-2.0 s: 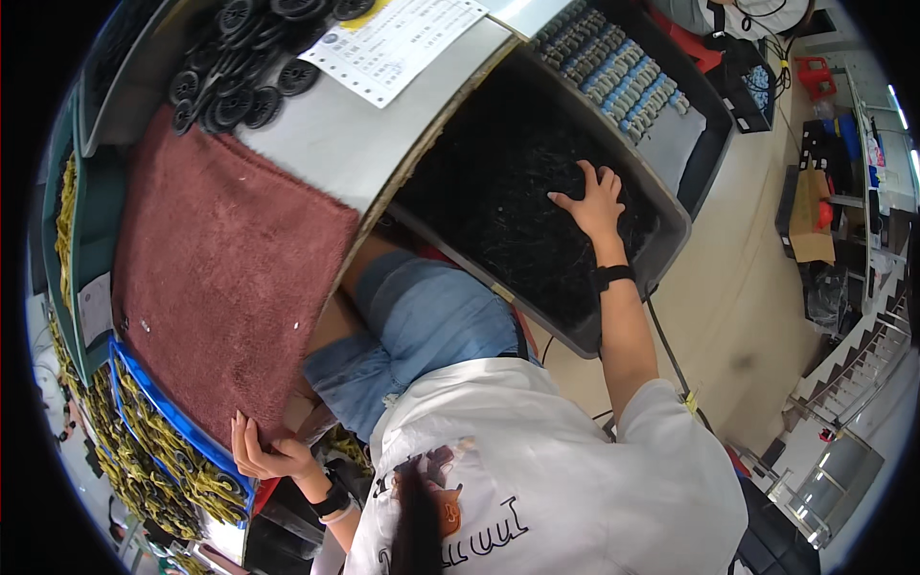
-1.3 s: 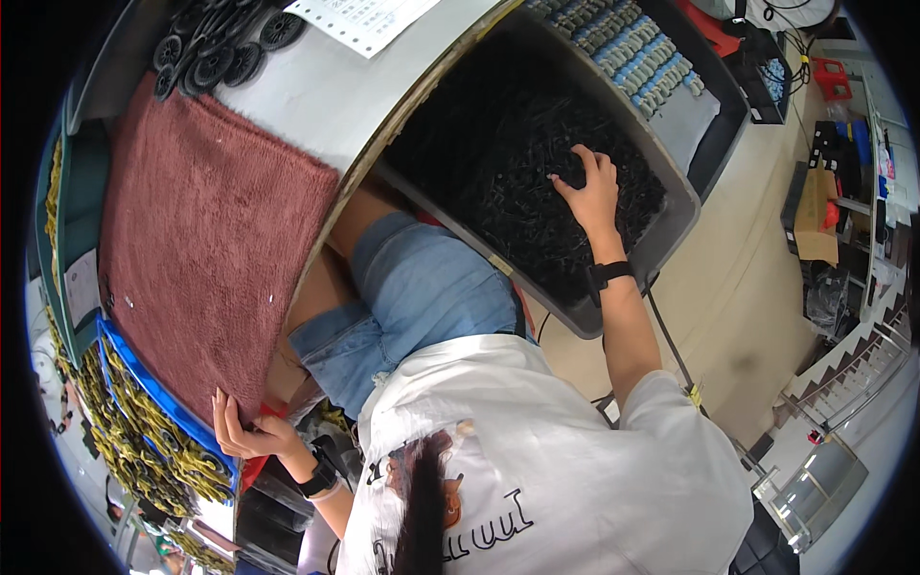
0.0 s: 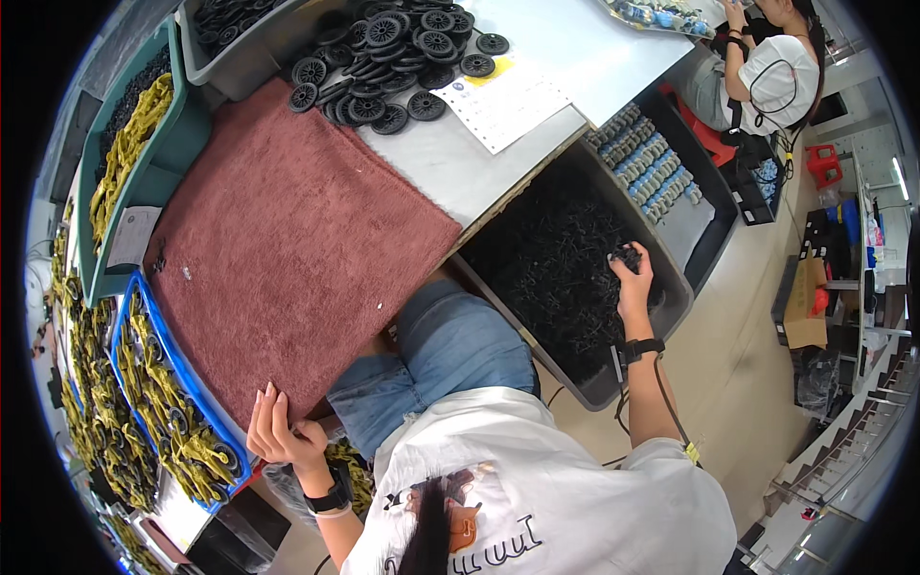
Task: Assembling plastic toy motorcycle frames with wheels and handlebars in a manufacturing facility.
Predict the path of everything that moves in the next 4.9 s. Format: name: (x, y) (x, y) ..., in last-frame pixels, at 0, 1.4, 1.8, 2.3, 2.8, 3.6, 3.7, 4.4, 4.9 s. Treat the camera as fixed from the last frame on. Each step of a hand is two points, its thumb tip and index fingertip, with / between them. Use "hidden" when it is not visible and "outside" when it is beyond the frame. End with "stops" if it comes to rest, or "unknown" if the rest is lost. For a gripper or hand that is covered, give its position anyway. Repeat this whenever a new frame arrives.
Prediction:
handful of black plastic handlebars: (625, 259) (543, 58) (254, 88) (235, 156) (238, 145) stops
left hand: (288, 417)/(277, 393) (300, 408)/(293, 386) (313, 412)/(308, 385) (319, 414)/(312, 385) (298, 409)/(295, 385) (283, 416)/(267, 388) (282, 416)/(266, 389) (286, 415)/(266, 396) (285, 416)/(265, 396)
right hand: (613, 260)/(627, 243) (571, 8)/(512, 13) (227, 69)/(252, 45) (221, 158)/(206, 124) (556, 218)/(529, 185) (533, 261)/(554, 225) (529, 264)/(552, 231) (546, 268)/(557, 242) (547, 267)/(557, 243)

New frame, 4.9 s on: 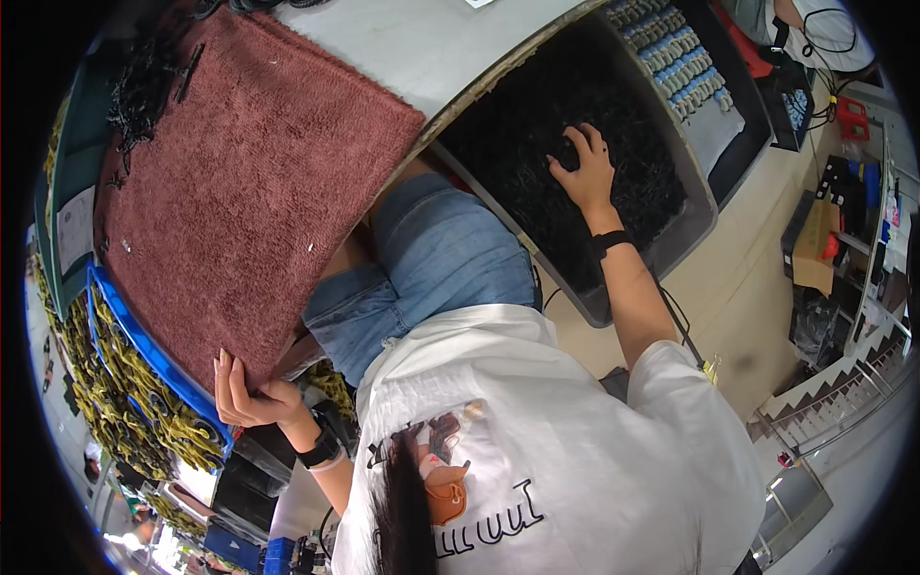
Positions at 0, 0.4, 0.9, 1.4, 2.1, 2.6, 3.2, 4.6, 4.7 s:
handful of black plastic handlebars: (571, 151) (566, 148) (576, 144) (623, 158) (742, 134) hidden (131, 101) hidden hidden
left hand: (252, 379)/(229, 360) (250, 380)/(229, 357) (253, 380)/(229, 357) (253, 378)/(230, 355) (261, 370)/(248, 346) (272, 368)/(262, 342) (293, 370)/(280, 340) (281, 366)/(269, 337) (275, 366)/(268, 342)
right hand: (553, 159)/(566, 132) (547, 155)/(561, 127) (562, 154)/(573, 127) (624, 140)/(630, 122) (805, 153)/(738, 42) unknown

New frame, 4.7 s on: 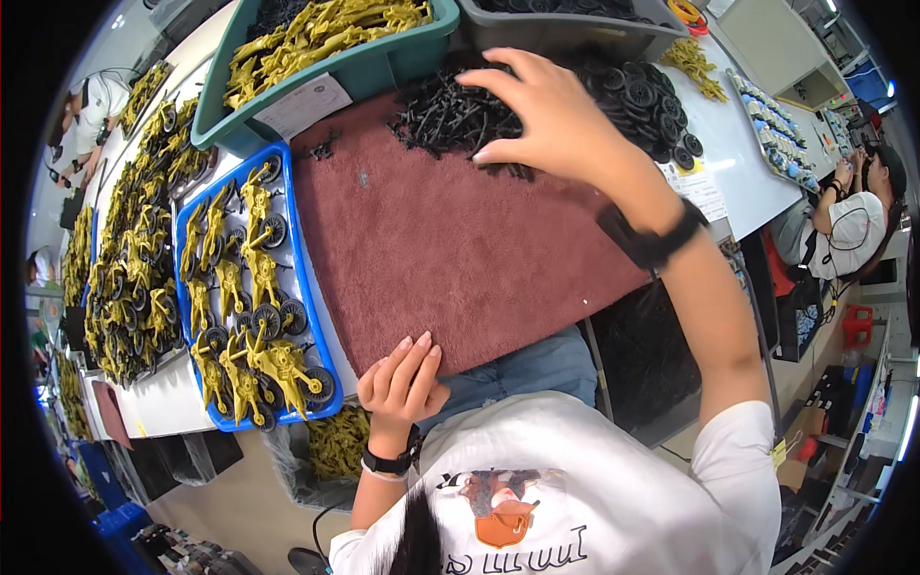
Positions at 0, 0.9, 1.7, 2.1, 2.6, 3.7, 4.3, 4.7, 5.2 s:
handful of black plastic handlebars: hidden hidden hidden (637, 359) (634, 360) (676, 366) (711, 360) (746, 351) (742, 183)
left hand: (426, 371)/(435, 350) (407, 372)/(405, 344) (398, 366)/(393, 337) (404, 367)/(393, 339) (394, 368)/(391, 338) (405, 369)/(397, 341) (403, 368)/(403, 340) (407, 364)/(410, 337) (418, 369)/(428, 344)
right hand: (485, 154)/(472, 76) (636, 342)/(653, 330) (624, 369)/(643, 340) (623, 372)/(636, 344) (620, 371)/(632, 347) (685, 348)/(703, 342) (725, 341)/(739, 337) (766, 327)/(773, 318) (762, 202)/(750, 159)

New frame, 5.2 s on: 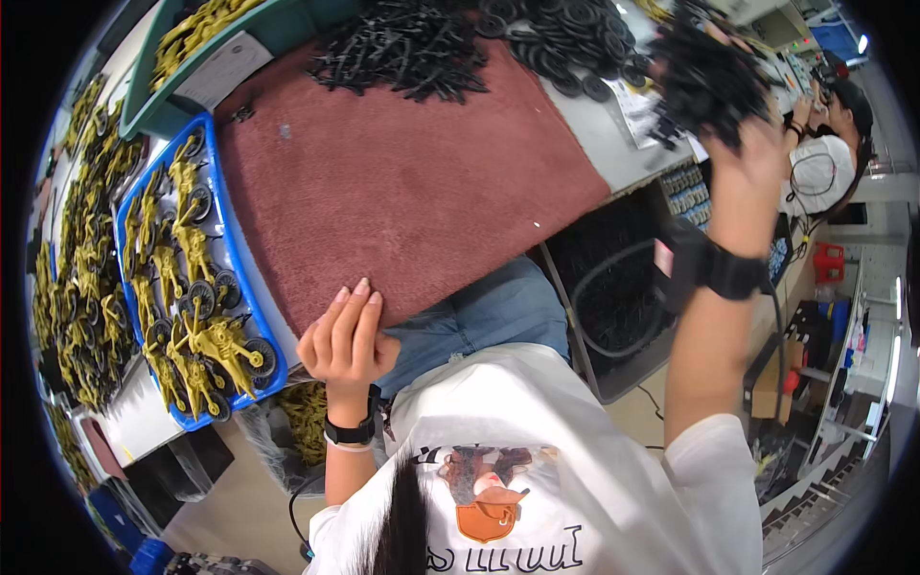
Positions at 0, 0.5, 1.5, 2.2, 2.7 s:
handful of black plastic handlebars: (707, 83) (434, 17) hidden hidden hidden
left hand: (367, 323)/(374, 294) (392, 332)/(398, 300) (404, 331)/(404, 303) (378, 335)/(387, 305) (178, 127)/(187, 117)
right hand: (732, 102)/(714, 60) outside (411, 38)/outside (416, 51)/(395, 20) (424, 59)/(406, 43)

